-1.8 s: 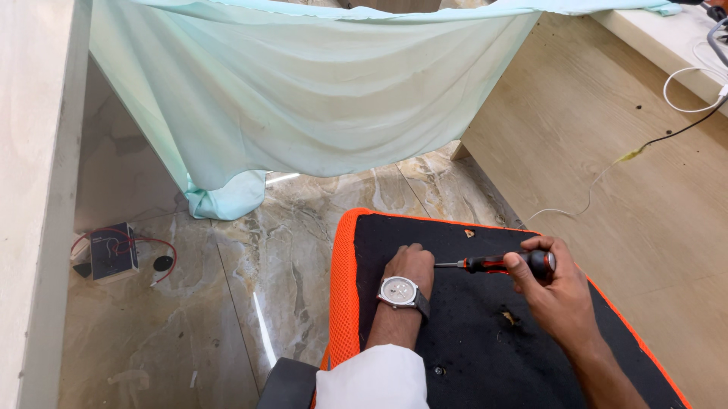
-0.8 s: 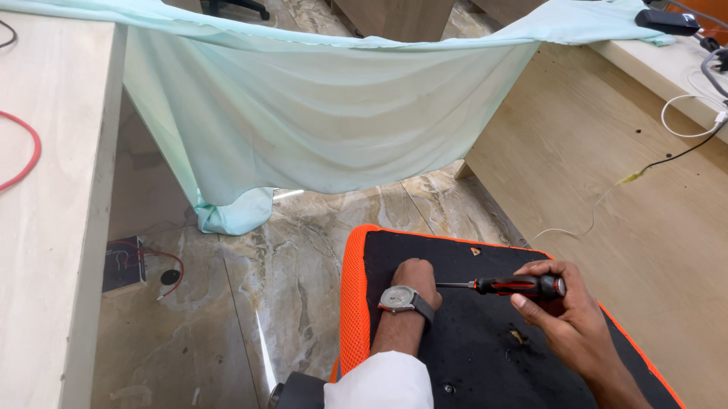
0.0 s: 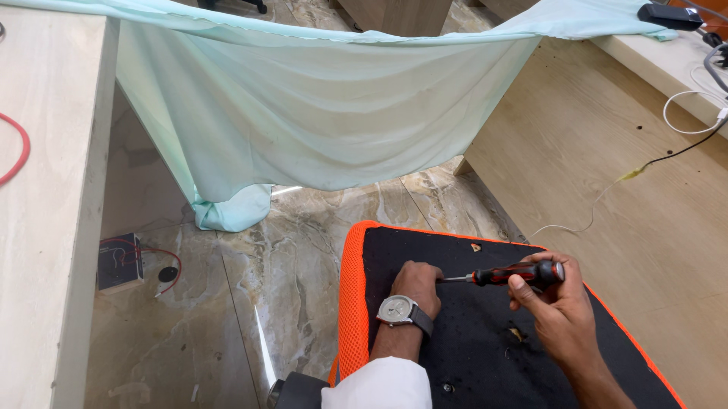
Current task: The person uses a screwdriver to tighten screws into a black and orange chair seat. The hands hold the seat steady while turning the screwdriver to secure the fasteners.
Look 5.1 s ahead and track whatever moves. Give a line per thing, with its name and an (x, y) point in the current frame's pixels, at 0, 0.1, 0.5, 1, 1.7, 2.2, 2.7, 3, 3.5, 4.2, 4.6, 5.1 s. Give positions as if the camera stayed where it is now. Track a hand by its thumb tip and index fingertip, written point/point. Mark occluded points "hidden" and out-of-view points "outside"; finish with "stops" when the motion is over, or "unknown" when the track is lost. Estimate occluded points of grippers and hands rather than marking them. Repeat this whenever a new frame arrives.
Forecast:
red and black screwdriver: (503, 275) (502, 274) (499, 275) (501, 272) (485, 249) (490, 248) (491, 247) (485, 238) (488, 242) (485, 237) (487, 239) (491, 242)
left hand: (429, 293)/(440, 277) (421, 282)/(428, 278) (423, 289)/(435, 273) (427, 280)/(432, 280) (431, 289)/(428, 284) (433, 276)/(437, 274) stops
right hand: (516, 279)/(532, 262) (518, 276)/(534, 260) (513, 277)/(527, 260) (490, 272)/(498, 263) (462, 261)/(471, 243) (461, 260)/(467, 239) (474, 253)/(470, 237) (475, 257)/(474, 231) stops

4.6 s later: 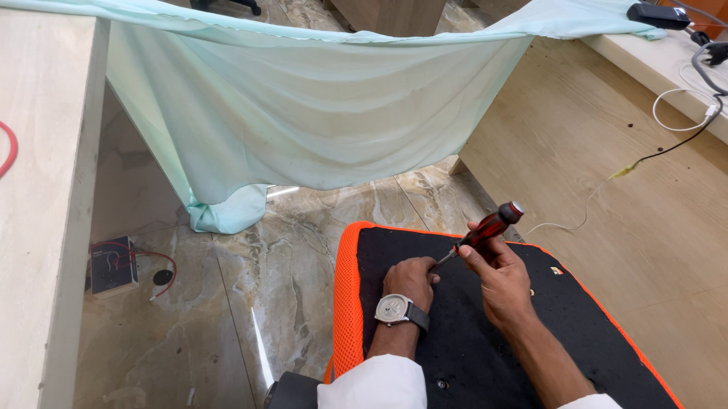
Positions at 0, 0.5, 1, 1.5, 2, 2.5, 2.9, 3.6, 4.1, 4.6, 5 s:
red and black screwdriver: (479, 234) (482, 237) (479, 235) (485, 239) (483, 237) (486, 238) (482, 235) (486, 238) (489, 245) (489, 244) (484, 240)
right hand: (464, 251)/(471, 225) (465, 253)/(471, 227) (459, 249)/(465, 222) (468, 247)/(468, 229) (468, 251)/(468, 228) (470, 250)/(471, 226) (470, 251)/(470, 224) (476, 256)/(476, 228) (461, 260)/(462, 240) (457, 260)/(468, 234) (454, 251)/(449, 240)

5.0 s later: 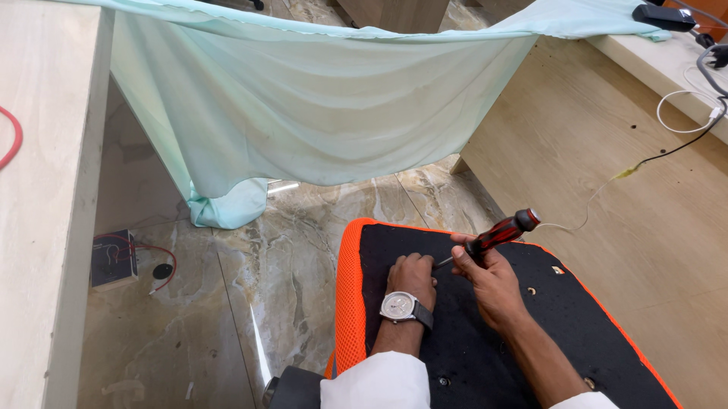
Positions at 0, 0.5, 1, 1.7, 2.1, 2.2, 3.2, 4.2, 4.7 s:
left hand: (429, 276)/(431, 266) (431, 269)/(439, 263) (431, 269)/(439, 262) (430, 268)/(435, 265) (434, 267)/(438, 263) (434, 267)/(439, 263) (438, 264)/(438, 262) (434, 262)/(439, 258) (431, 268)/(437, 263)
right hand: (457, 251)/(453, 239) (490, 243)/(482, 228) (489, 248)/(492, 226) (482, 250)/(489, 222) (482, 249)/(483, 228) (481, 248)/(484, 228) (473, 247)/(482, 224) stops

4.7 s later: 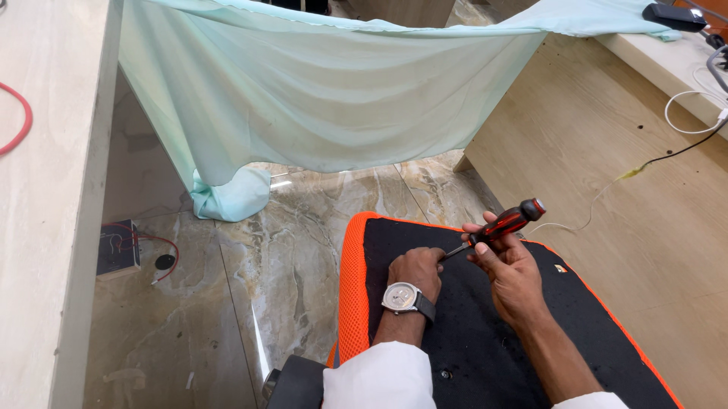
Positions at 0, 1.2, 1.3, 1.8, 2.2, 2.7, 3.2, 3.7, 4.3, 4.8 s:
red and black screwdriver: (494, 231) (496, 237) (496, 235) (488, 226) (482, 219) (470, 209) (491, 233) (500, 247) (501, 252) (501, 253)
left hand: (435, 262)/(441, 257) (445, 263)/(444, 259) (443, 262)/(442, 258) (440, 261)/(435, 263) (438, 262)/(433, 262) (438, 264)/(432, 261) (429, 269)/(430, 268) (427, 272)/(438, 261) stops
right hand: (479, 247)/(485, 218) (479, 256)/(482, 228) (480, 255)/(481, 228) (477, 246)/(476, 220) (468, 234)/(462, 219) (443, 247)/(442, 232) (458, 253)/(452, 244) (484, 247)/(483, 235) (479, 253)/(491, 230) (482, 251)/(483, 241)

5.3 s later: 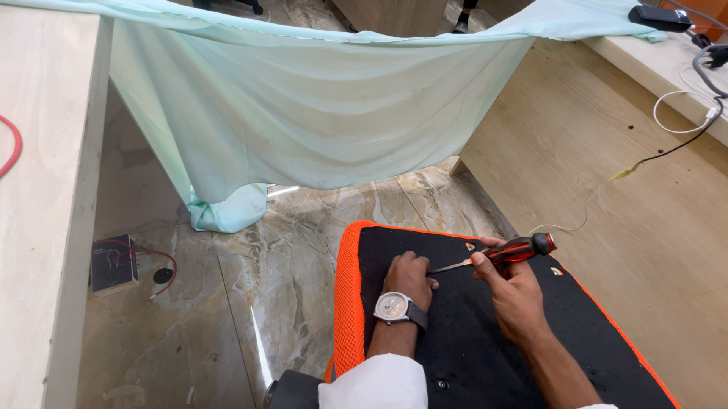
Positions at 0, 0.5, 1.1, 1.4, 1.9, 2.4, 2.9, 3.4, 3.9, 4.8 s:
right hand: (478, 257)/(483, 241) (471, 260)/(490, 232) (486, 253)/(503, 234) (488, 251)/(507, 233) (482, 254)/(497, 231) (470, 258)/(478, 239) (474, 260)/(482, 237) (472, 268)/(487, 233) (485, 260)/(497, 234) (476, 261)/(489, 235)

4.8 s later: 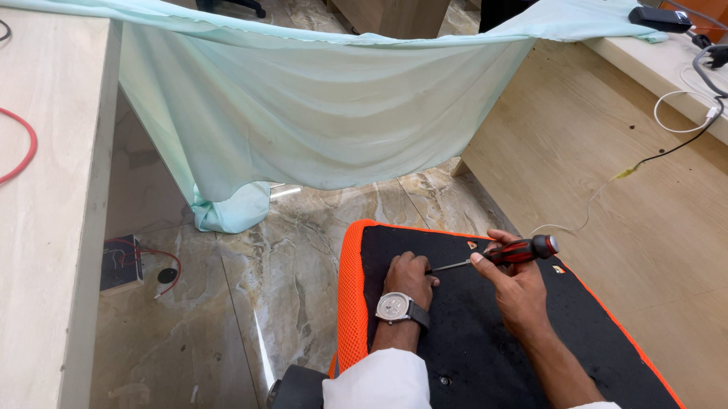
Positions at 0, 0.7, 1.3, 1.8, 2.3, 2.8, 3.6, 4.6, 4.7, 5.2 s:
red and black screwdriver: (496, 257) (498, 254) (494, 254) (482, 248) (483, 246) (479, 242) (481, 244) (488, 243) (493, 246) (494, 256)
right hand: (477, 259)/(490, 234) (474, 259)/(488, 235) (474, 258)/(486, 236) (462, 257)/(475, 238) (463, 253)/(471, 229) (467, 256)/(479, 224) (461, 253)/(467, 231) (471, 254)/(475, 229) (473, 251)/(471, 234) (474, 262)/(486, 231)

